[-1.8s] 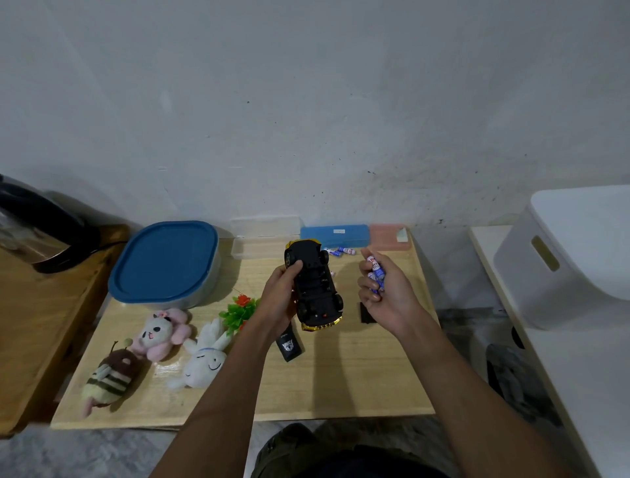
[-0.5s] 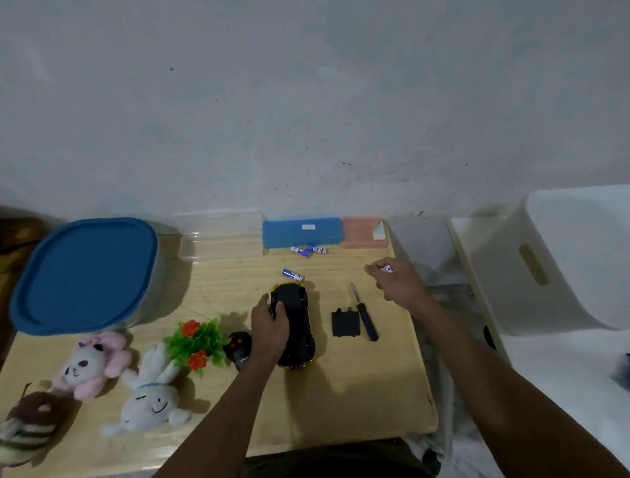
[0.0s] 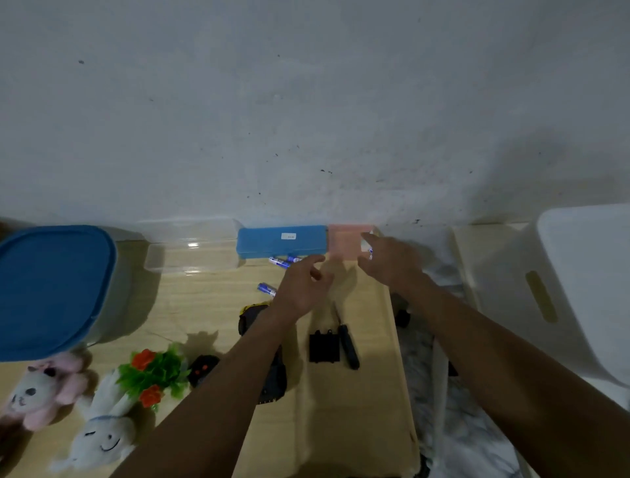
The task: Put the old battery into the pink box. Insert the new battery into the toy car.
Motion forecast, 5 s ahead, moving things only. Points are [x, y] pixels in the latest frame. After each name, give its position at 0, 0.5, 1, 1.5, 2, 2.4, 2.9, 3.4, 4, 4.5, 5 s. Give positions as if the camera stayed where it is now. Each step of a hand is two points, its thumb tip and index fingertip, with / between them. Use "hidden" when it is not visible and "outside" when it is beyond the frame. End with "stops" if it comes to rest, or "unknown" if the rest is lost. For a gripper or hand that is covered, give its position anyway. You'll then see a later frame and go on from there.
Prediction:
bunch of blue and white batteries: hidden hidden hidden [367, 220] [360, 236] [346, 246] [347, 238] stops
left hand: [333, 269]/[328, 258] [340, 254]/[344, 265] [338, 255]/[342, 256] [333, 251]/[340, 260] [331, 257]/[340, 262] [330, 258]/[339, 261] [328, 260]/[338, 265] [334, 260]/[339, 263] [334, 249]/[339, 266] [275, 269]/[262, 265] [265, 323]/[255, 337]
right hand: [358, 255]/[362, 232] [357, 253]/[362, 243] [355, 249]/[362, 248] [354, 217]/[357, 209] [341, 233]/[352, 237] [343, 254]/[335, 236] [369, 240]/[373, 226] [363, 260]/[363, 246] [360, 253]/[361, 236] [313, 268]/[312, 259] [300, 265]/[304, 262]

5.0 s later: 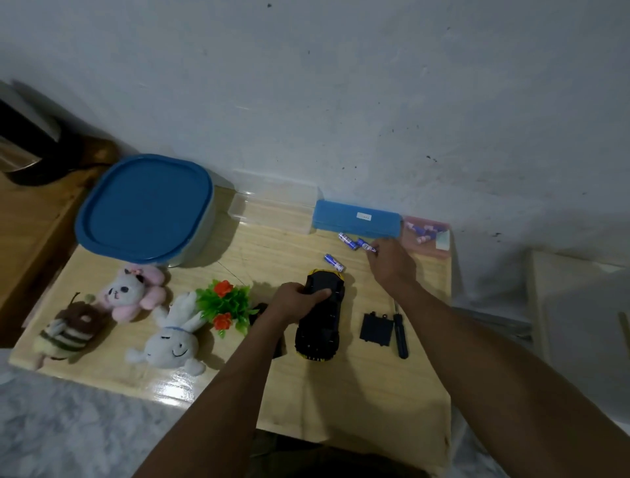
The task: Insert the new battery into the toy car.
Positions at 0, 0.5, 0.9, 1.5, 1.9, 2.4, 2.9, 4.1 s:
black and gold toy car: [320, 315] [315, 296] [313, 271] [303, 274] [288, 271] [282, 253] [283, 254] [278, 261]
blue and white AA battery: [366, 246] [373, 259] [337, 252] [298, 263] [285, 262] [281, 242] [281, 242] [285, 252]
blue and white AA battery: [335, 263] [335, 263] [335, 263] [335, 263] [335, 263] [335, 263] [339, 261] [275, 267]
left hand: [330, 291]/[316, 302] [316, 269]/[316, 281] [302, 241]/[323, 255] [291, 244]/[305, 249] [280, 244]/[289, 243] [267, 227]/[275, 229] [268, 227]/[273, 226] [271, 240]/[281, 237]
right hand: [370, 248]/[372, 247] [377, 266]/[384, 256] [346, 255]/[353, 243] [308, 263]/[316, 262] [298, 270]/[301, 259] [340, 272]/[348, 256] [347, 262]/[346, 262] [265, 268]/[273, 256]

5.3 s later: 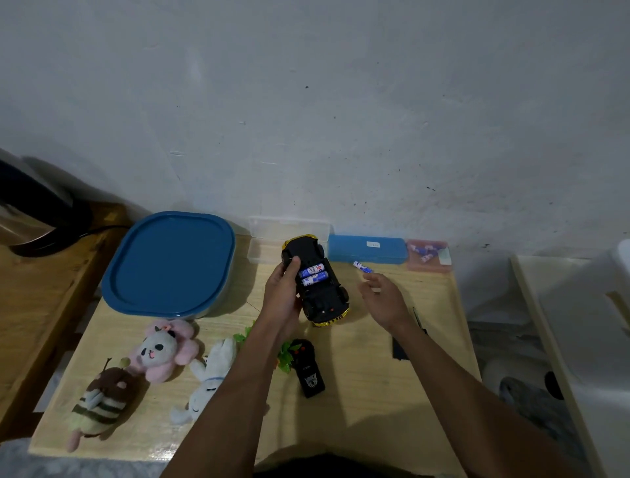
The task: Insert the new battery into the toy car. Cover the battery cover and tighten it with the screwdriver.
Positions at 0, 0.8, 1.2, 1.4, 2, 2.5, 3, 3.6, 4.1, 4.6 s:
black and gold toy car: [315, 280] [309, 270] [312, 273] [313, 279] [312, 295] [312, 295] [314, 298] [341, 303] [351, 309] [347, 314]
blue and white AA battery: [312, 270] [306, 260] [308, 263] [310, 268] [310, 285] [311, 284] [313, 286] [343, 288] [353, 296] [351, 301]
blue and white AA battery: [315, 279] [309, 268] [311, 273] [314, 277] [315, 293] [315, 293] [316, 295] [343, 299] [351, 306] [349, 311]
blue and white AA battery: [363, 268] [356, 274] [369, 264] [345, 279] [321, 305] [319, 307] [318, 309] [342, 309] [352, 316] [349, 320]
left hand: [299, 260]/[305, 258] [292, 250]/[297, 248] [292, 253]/[298, 249] [295, 257]/[301, 254] [292, 275]/[305, 270] [295, 273]/[288, 255] [297, 271]/[286, 251] [335, 279]/[316, 249] [347, 290]/[326, 259] [345, 294]/[325, 261]
right hand: [360, 281]/[361, 276] [355, 279]/[364, 269] [364, 268]/[371, 251] [340, 278]/[354, 264] [328, 301]/[335, 289] [329, 303]/[336, 299] [330, 306]/[331, 299] [349, 308]/[343, 304] [411, 353]/[419, 336] [406, 350]/[418, 333]

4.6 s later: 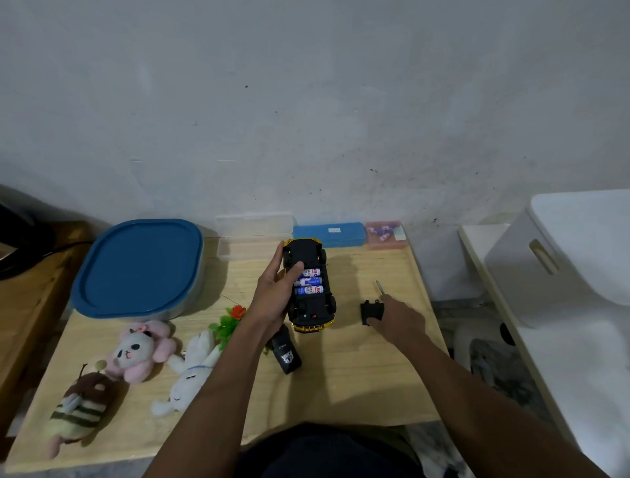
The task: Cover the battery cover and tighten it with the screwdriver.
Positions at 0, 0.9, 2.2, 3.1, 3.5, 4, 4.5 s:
black and gold toy car: [308, 285] [305, 285] [301, 290] [312, 290] [325, 286] [320, 272] [302, 257]
black battery cover: [371, 312] [361, 312] [294, 287] [311, 289] [327, 285] [323, 270] [304, 257]
black-handled screwdriver: [381, 291] [381, 291] hidden hidden [387, 301] [376, 270] [343, 255]
left hand: [303, 266]/[284, 242] [298, 267]/[280, 245] [289, 262]/[284, 242] [304, 275]/[293, 246] [319, 272]/[309, 242] [315, 258]/[302, 230] [297, 245]/[278, 217]
right hand: [371, 318]/[380, 302] [365, 306]/[366, 304] [306, 274]/[309, 269] [317, 273]/[315, 282] [373, 310]/[387, 300] [378, 278]/[371, 280] [341, 257]/[342, 251]

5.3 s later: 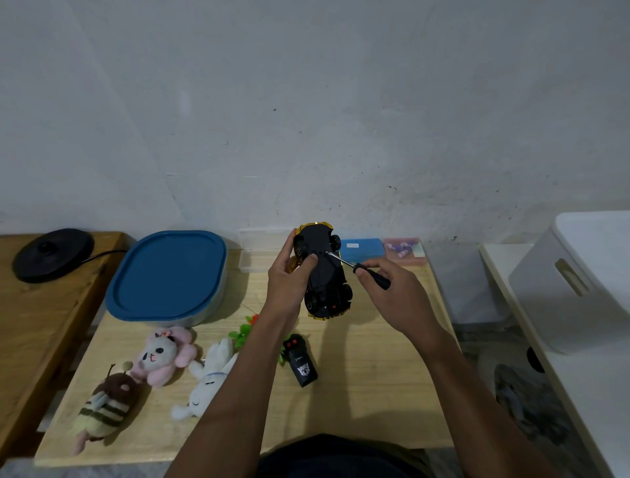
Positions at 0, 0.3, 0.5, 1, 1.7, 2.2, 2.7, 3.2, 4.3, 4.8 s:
black and gold toy car: [323, 270] [322, 270] [323, 270] [322, 271] [322, 272] [320, 272] [320, 274] [317, 275] [306, 282] [306, 278]
black battery cover: [325, 270] [324, 270] [325, 270] [324, 271] [324, 272] [323, 273] [324, 275] [322, 277] [311, 282] [311, 279]
black-handled screwdriver: [361, 269] [361, 269] [360, 269] [362, 268] [361, 268] [360, 266] [359, 263] [357, 261] [345, 260] [343, 259]
left hand: [317, 258]/[300, 231] [318, 257]/[300, 230] [318, 257]/[300, 230] [317, 257]/[299, 230] [317, 259]/[300, 231] [316, 260]/[299, 229] [316, 261]/[300, 228] [313, 264]/[297, 231] [301, 268]/[283, 238] [302, 266]/[285, 236]
right hand: [360, 270]/[361, 266] [360, 270]/[360, 266] [359, 270]/[360, 266] [360, 268]/[362, 265] [360, 269]/[361, 265] [357, 267]/[359, 264] [362, 272]/[367, 263] [361, 267]/[364, 259] [348, 259]/[360, 266] [346, 249]/[367, 268]

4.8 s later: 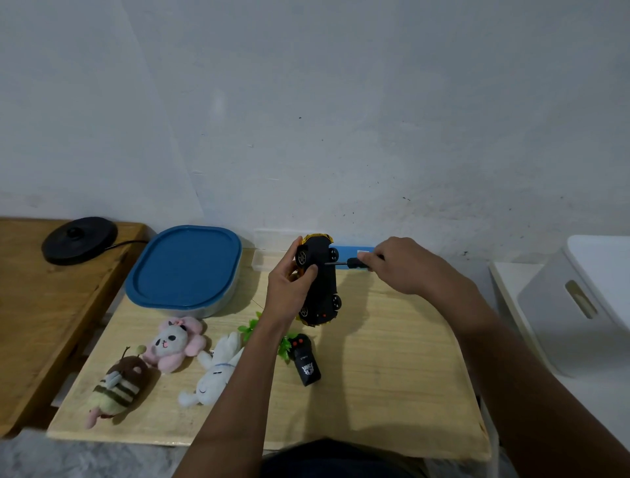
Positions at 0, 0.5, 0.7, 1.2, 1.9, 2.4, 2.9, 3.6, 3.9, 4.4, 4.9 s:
black battery cover: [323, 280] [325, 277] [326, 278] [326, 273] [330, 269] [330, 272] [328, 272] [331, 272] [333, 274] [330, 275] [325, 271]
left hand: [315, 267]/[301, 237] [317, 264]/[303, 233] [318, 263]/[305, 233] [317, 260]/[303, 229] [323, 255]/[310, 223] [321, 257]/[308, 225] [321, 256]/[309, 225] [323, 258]/[313, 227] [325, 260]/[314, 229] [323, 261]/[313, 231] [319, 258]/[310, 227]
right hand: [359, 253]/[378, 273] [359, 263]/[367, 255] [357, 254]/[373, 261] [355, 249]/[372, 255] [362, 244]/[382, 262] [361, 263]/[371, 254] [362, 249]/[379, 263] [364, 252]/[379, 259] [364, 259]/[376, 256] [356, 251]/[374, 260] [354, 251]/[374, 264]

